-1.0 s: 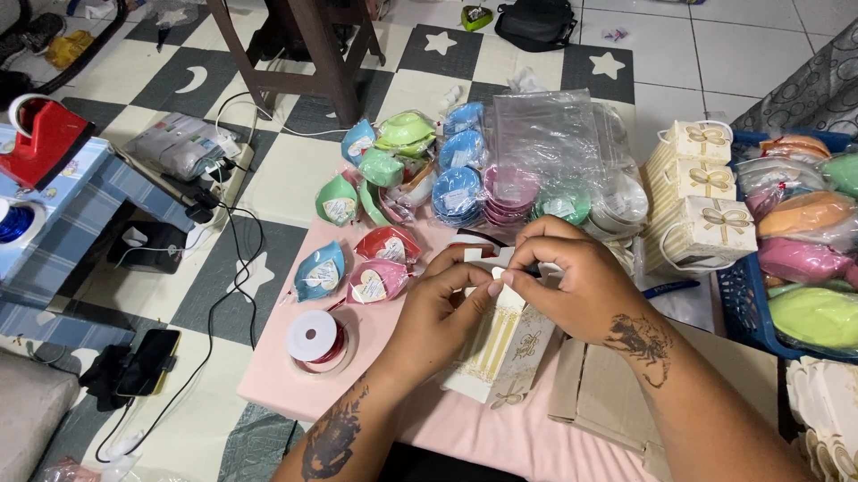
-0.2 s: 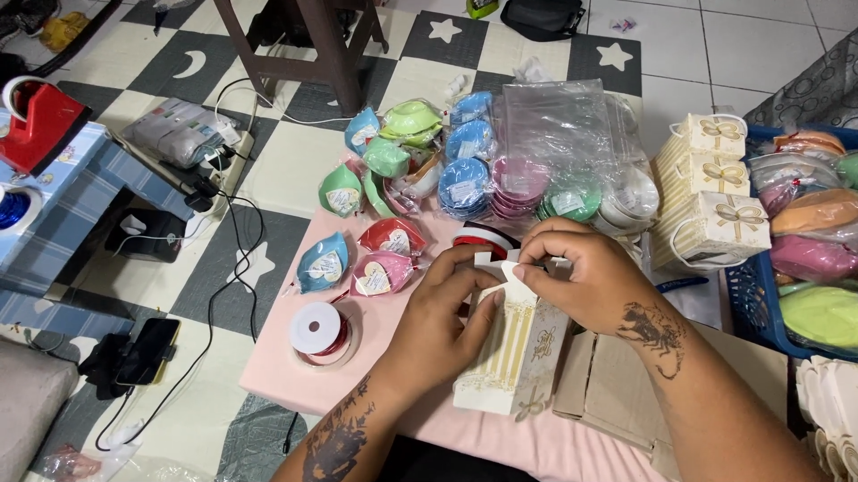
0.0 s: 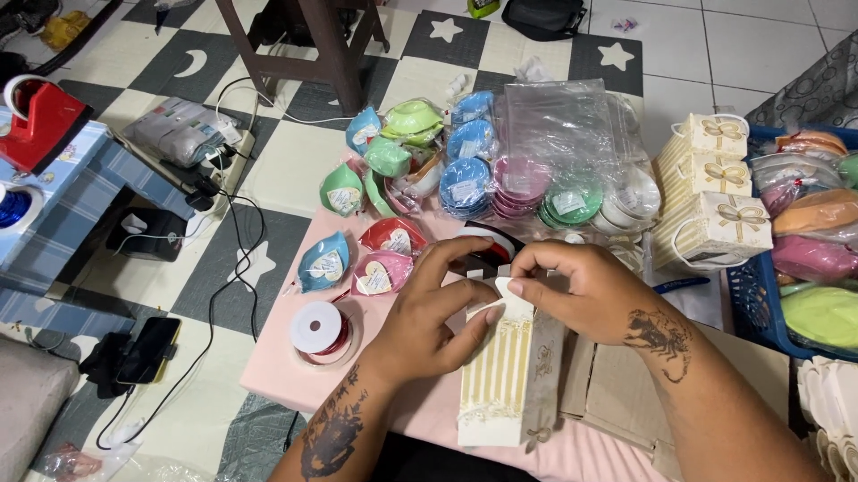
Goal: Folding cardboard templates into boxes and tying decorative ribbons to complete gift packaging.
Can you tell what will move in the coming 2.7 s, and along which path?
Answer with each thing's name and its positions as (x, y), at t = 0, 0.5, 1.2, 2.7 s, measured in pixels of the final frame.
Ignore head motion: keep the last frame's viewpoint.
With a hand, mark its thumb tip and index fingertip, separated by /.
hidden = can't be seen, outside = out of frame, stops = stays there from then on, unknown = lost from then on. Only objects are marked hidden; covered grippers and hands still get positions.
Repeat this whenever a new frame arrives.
cream and gold cardboard gift box: (508, 367) (514, 350) (506, 341) (513, 335)
left hand: (498, 307)/(494, 305) (493, 287)/(492, 297) (482, 266)/(494, 227) (498, 275)/(501, 277)
right hand: (519, 280)/(514, 290) (517, 283)/(521, 286) (516, 270)/(515, 272) (517, 267)/(516, 267)

